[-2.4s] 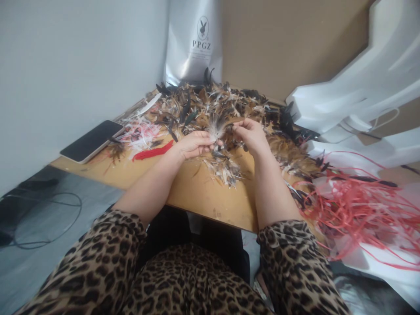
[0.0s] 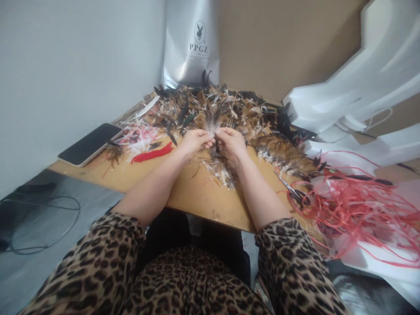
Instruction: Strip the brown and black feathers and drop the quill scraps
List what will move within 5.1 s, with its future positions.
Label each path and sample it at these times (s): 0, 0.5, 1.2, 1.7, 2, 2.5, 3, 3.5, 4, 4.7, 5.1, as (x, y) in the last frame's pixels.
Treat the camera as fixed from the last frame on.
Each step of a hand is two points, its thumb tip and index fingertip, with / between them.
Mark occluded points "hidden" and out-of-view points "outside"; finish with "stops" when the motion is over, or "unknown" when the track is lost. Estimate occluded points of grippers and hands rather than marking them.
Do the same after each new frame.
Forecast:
bunch of brown and white feathers: (212, 123) (202, 117) (202, 116) (199, 117) (203, 119) (207, 120) (211, 122) (195, 124) (190, 113) stops
small black feather with grey fluff: hidden hidden (242, 114) (229, 123) (226, 127) (232, 116) (219, 126) (191, 128) (169, 142) stops
left hand: (216, 135)/(213, 138) (207, 128)/(206, 129) (205, 128)/(206, 128) (203, 130)/(205, 129) (205, 133)/(206, 131) (209, 132)/(210, 132) (213, 134)/(215, 134) (206, 132)/(206, 132) (197, 124)/(197, 123) stops
right hand: (216, 130)/(217, 132) (234, 130)/(233, 131) (242, 116)/(244, 119) (235, 126)/(237, 126) (234, 128)/(235, 128) (235, 120)/(238, 123) (215, 128)/(220, 134) (192, 122)/(198, 125) (217, 122)/(216, 124) (207, 143)/(204, 137) (210, 139)/(208, 140)

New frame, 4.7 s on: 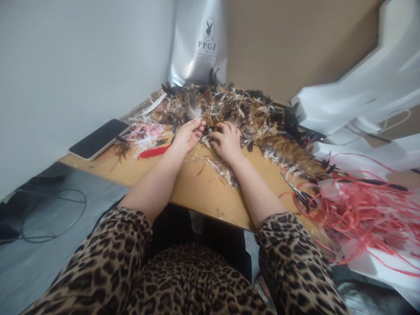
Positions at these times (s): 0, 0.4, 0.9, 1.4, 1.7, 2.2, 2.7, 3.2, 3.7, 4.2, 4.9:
bunch of brown and white feathers: (195, 110) (196, 111) (204, 112) (212, 120) (215, 122) (219, 126) (213, 118) (215, 121) (205, 113) (210, 118) (216, 126)
left hand: (202, 120)/(201, 119) (202, 120)/(202, 120) (207, 124)/(208, 123) (216, 131)/(217, 131) (218, 133)/(217, 135) (219, 139)/(218, 140) (216, 131)/(215, 133) (219, 134)/(219, 136) (210, 124)/(209, 125) (214, 129)/(212, 131) (218, 137)/(216, 140)
right hand: (213, 142)/(209, 136) (215, 138)/(214, 138) (231, 129)/(232, 131) (220, 143)/(223, 142) (224, 136)/(227, 135) (226, 137)/(227, 138) (222, 127)/(225, 130) (217, 127)/(223, 130) (228, 132)/(228, 133) (218, 139)/(217, 140) (222, 139)/(222, 141)

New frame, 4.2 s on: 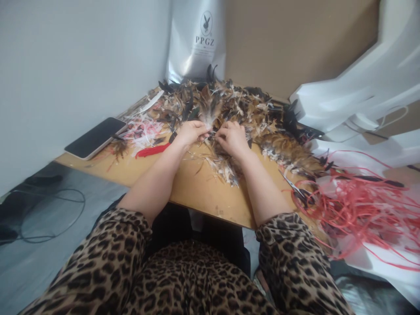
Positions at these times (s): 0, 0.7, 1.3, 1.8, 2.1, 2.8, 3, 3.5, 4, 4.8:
bunch of brown and white feathers: (208, 116) (214, 124) (211, 118) (192, 105) (197, 109) (207, 114) (210, 116) (219, 126) (216, 125) (204, 112)
left hand: (212, 127)/(210, 129) (216, 135)/(215, 138) (215, 131)/(214, 133) (199, 116)/(200, 116) (204, 118)/(203, 120) (214, 126)/(212, 127) (215, 127)/(213, 129) (215, 137)/(216, 139) (218, 137)/(216, 139) (212, 125)/(210, 127)
right hand: (217, 137)/(216, 138) (221, 137)/(220, 138) (224, 128)/(224, 130) (223, 136)/(221, 136) (216, 139)/(215, 138) (222, 128)/(225, 131) (219, 139)/(222, 140) (222, 142)/(221, 144) (220, 137)/(219, 136) (222, 127)/(222, 126)

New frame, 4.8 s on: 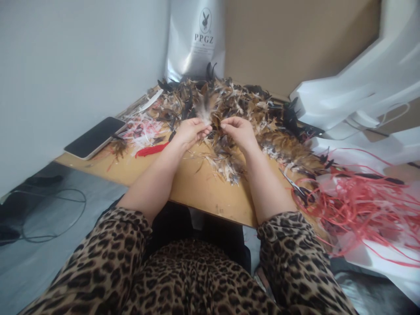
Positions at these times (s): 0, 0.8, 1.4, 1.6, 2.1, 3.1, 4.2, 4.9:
bunch of brown and white feathers: (204, 111) (200, 110) (204, 114) (206, 117) (207, 116) (199, 109) (208, 115) (212, 122)
large black feather: hidden hidden (241, 89) (186, 71) (187, 99) stops
left hand: (211, 123)/(210, 125) (208, 120)/(206, 123) (210, 126)/(208, 128) (212, 129)/(210, 132) (214, 126)/(214, 128) (207, 121)/(206, 122) (213, 128)/(212, 128) (216, 135)/(217, 135)
right hand: (221, 126)/(222, 125) (226, 119)/(224, 117) (276, 84)/(269, 87) (218, 87)/(219, 83) (211, 134)/(209, 139) (232, 122)/(231, 123) (222, 141)/(221, 137) (232, 135)/(228, 134)

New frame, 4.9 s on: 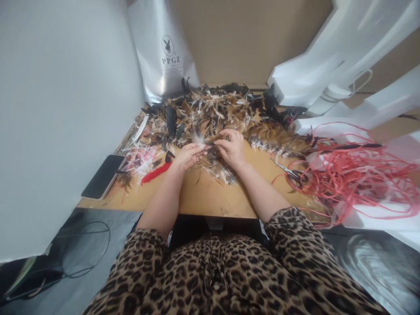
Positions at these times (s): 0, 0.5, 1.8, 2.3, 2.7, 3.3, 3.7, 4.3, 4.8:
bunch of brown and white feathers: (198, 137) (197, 136) (204, 138) (196, 135) (197, 135) (204, 138) (206, 140) (203, 138) (206, 140)
left hand: (204, 147)/(205, 147) (205, 145)/(205, 145) (212, 149)/(211, 151) (204, 142)/(204, 144) (204, 143)/(204, 144) (210, 148)/(210, 149) stops
right hand: (219, 144)/(215, 143) (224, 141)/(222, 138) (212, 144)/(213, 146) (226, 137)/(226, 138) (220, 144)/(224, 150) (222, 139)/(227, 142) (219, 139)/(224, 141) (212, 142)/(217, 148) (212, 142)/(219, 148)

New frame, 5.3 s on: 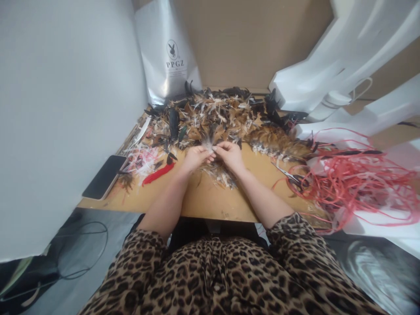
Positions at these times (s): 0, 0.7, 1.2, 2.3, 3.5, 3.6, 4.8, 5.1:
bunch of brown and white feathers: (208, 143) (210, 142) (212, 143) (205, 142) (190, 133) (189, 134) (196, 137) (199, 136)
left hand: (215, 151)/(214, 153) (216, 152)/(215, 154) (215, 156)/(216, 156) (212, 150)/(211, 150) (197, 141)/(197, 142) (197, 141)/(197, 142) (204, 146)/(204, 145) (207, 145)/(207, 146)
right hand: (213, 147)/(215, 150) (213, 148)/(216, 153) (215, 151)/(221, 156) (210, 154)/(210, 147) (212, 152)/(212, 150) (211, 152)/(211, 150) (211, 152)/(211, 152) (214, 145)/(216, 150)

